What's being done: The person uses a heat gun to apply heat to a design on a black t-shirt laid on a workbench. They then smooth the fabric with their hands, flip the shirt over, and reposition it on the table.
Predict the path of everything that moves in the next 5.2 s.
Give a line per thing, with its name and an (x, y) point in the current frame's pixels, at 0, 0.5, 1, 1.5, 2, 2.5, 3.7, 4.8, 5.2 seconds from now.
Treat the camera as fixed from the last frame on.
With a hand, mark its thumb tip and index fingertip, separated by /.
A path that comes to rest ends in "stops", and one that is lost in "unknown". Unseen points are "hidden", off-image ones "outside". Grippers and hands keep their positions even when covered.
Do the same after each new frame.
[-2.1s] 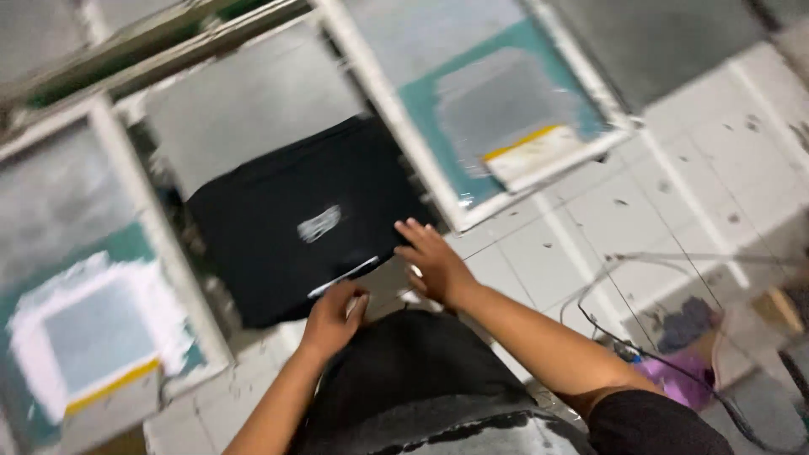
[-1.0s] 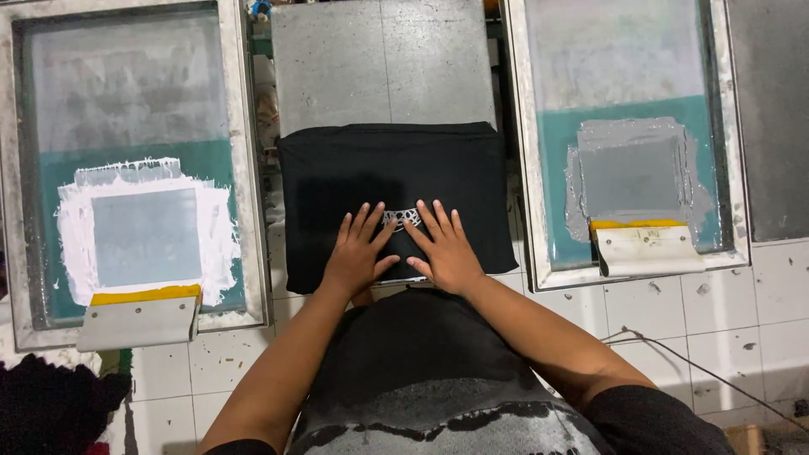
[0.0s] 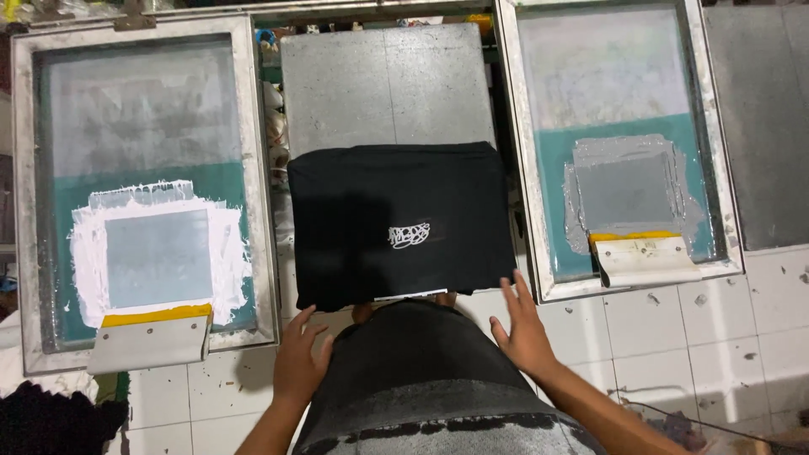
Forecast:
left hand: (332, 339)/(328, 327) (355, 309)/(351, 316) (404, 284)/(395, 245) (418, 277)/(413, 236) (405, 264)/(401, 230) (380, 237)/(356, 204) (397, 234)/(373, 195) (383, 225)/(371, 196) (355, 219)/(347, 194)
right hand: (492, 318)/(502, 278) (490, 304)/(493, 302) (414, 276)/(413, 242) (420, 268)/(422, 230) (413, 272)/(408, 235) (425, 240)/(435, 203) (417, 231)/(429, 186) (430, 219)/(431, 186) (444, 215)/(438, 187)

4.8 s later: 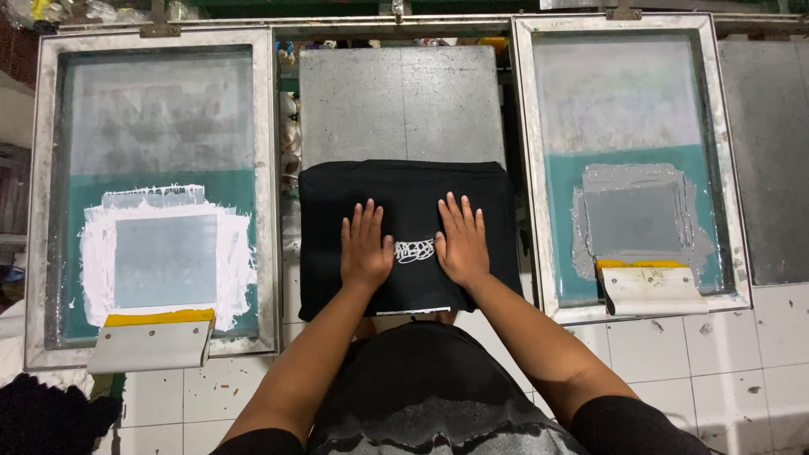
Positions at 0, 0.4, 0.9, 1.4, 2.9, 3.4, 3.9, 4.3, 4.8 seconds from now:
left hand: (390, 238)/(380, 209) (362, 230)/(356, 205) (364, 234)/(354, 205) (353, 232)/(354, 205) (362, 231)/(354, 205) stops
right hand: (437, 234)/(439, 202) (451, 232)/(447, 203) (449, 233)/(447, 205) (452, 233)/(448, 205) (416, 262)/(427, 221) (446, 246)/(461, 211) (413, 281)/(413, 240) (421, 271)/(426, 229) (452, 263)/(464, 227)

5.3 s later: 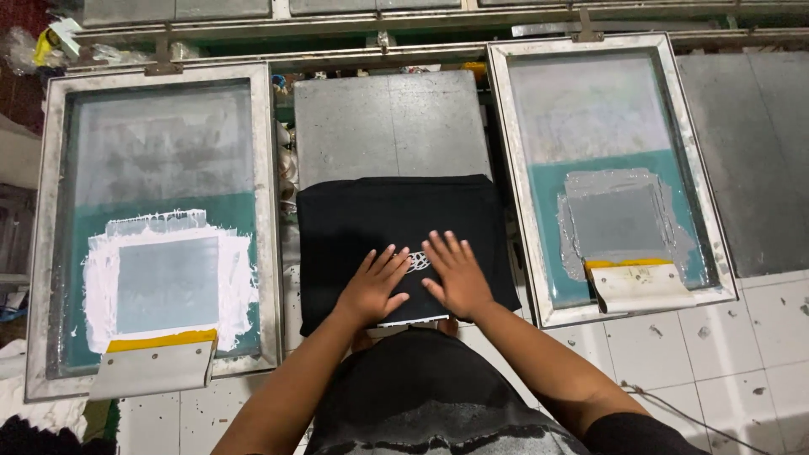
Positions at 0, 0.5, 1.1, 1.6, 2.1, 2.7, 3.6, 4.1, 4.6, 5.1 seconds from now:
left hand: (407, 297)/(409, 260) (383, 263)/(359, 233) (359, 262)/(330, 236) (395, 290)/(388, 252) (428, 299)/(419, 260) (410, 275)/(403, 234) (435, 309)/(433, 266) (350, 253)/(331, 221) (323, 206)/(317, 192) (324, 221)/(315, 195)
right hand: (423, 282)/(423, 244) (440, 268)/(446, 234) (441, 268)/(446, 234) (440, 268)/(446, 236) (442, 267)/(446, 235) (443, 269)/(447, 235) (443, 268)/(448, 234) (442, 265)/(445, 232) (467, 204)/(473, 183) (471, 244)/(476, 236)

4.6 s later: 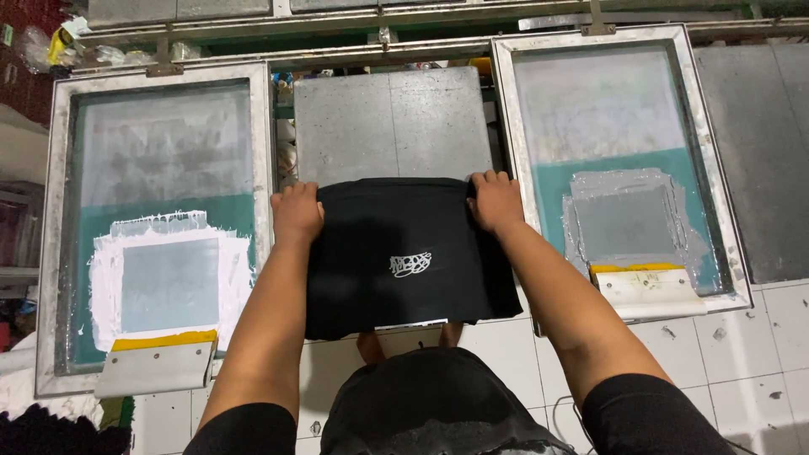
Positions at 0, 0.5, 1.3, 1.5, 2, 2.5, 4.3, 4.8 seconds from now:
black t-shirt: (407, 253) (403, 258) (407, 282) (404, 290) (400, 338) (434, 420) hidden (372, 266)
left hand: (322, 204)/(316, 189) (321, 220)/(312, 193) (292, 302)/(285, 306) (291, 310)/(291, 313) (264, 379)/(256, 394) outside unknown
right hand: (467, 202)/(474, 181) (470, 245)/(475, 236) (512, 253)/(501, 259) (510, 267)/(509, 276) (547, 343)/(553, 360) (586, 432)/(604, 446) unknown

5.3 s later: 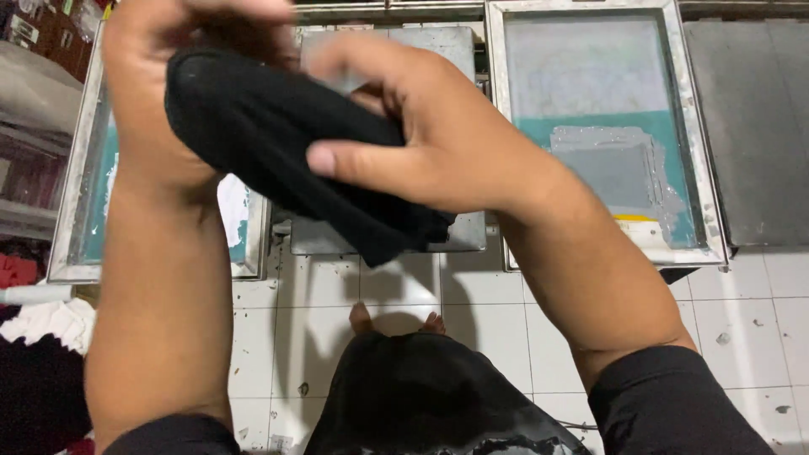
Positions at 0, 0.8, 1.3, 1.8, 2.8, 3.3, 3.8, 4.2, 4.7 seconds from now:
black t-shirt: (303, 152) (327, 388) (254, 372) (317, 303) (374, 220) (379, 184) (362, 141) (373, 142) (382, 149)
left hand: (278, 29)/(280, 17) (133, 351)/(116, 349) (7, 318)/(15, 300) (119, 295)/(138, 290) (210, 226)/(202, 229) (203, 152)/(196, 152) (192, 65)/(189, 71) (223, 34)/(228, 42) (270, 35)/(271, 25)

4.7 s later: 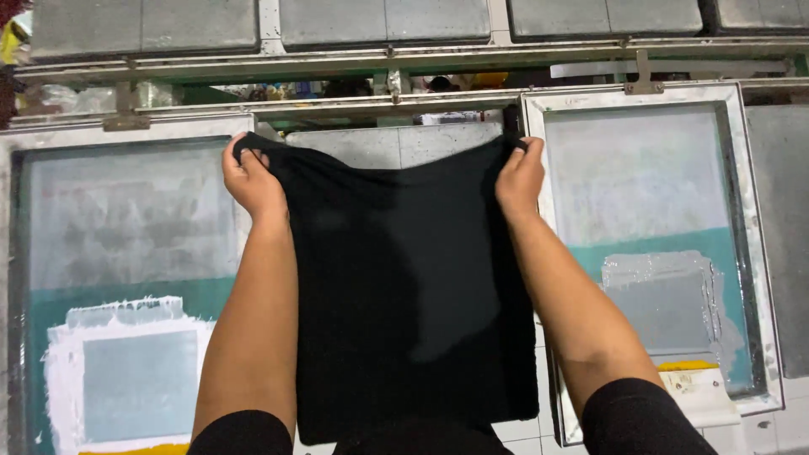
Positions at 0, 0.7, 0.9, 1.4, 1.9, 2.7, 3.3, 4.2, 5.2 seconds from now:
black t-shirt: (404, 293) (408, 271) (409, 273) (412, 273) (415, 273) (414, 272) (410, 270) stops
left hand: (244, 152)/(244, 136) (257, 132)/(254, 113) (257, 130)/(260, 116) (271, 130)/(270, 126) (272, 126)/(272, 125) (277, 123)/(285, 145) (316, 128)/(307, 118) (369, 232)/(350, 199) outside/(296, 445)
right hand: (523, 149)/(522, 144) (514, 125)/(515, 116) (513, 123)/(516, 114) (511, 115)/(511, 117) (506, 109)/(505, 122) (507, 110)/(505, 136) (483, 108)/(485, 123) (436, 231)/(449, 194) outside/(529, 415)

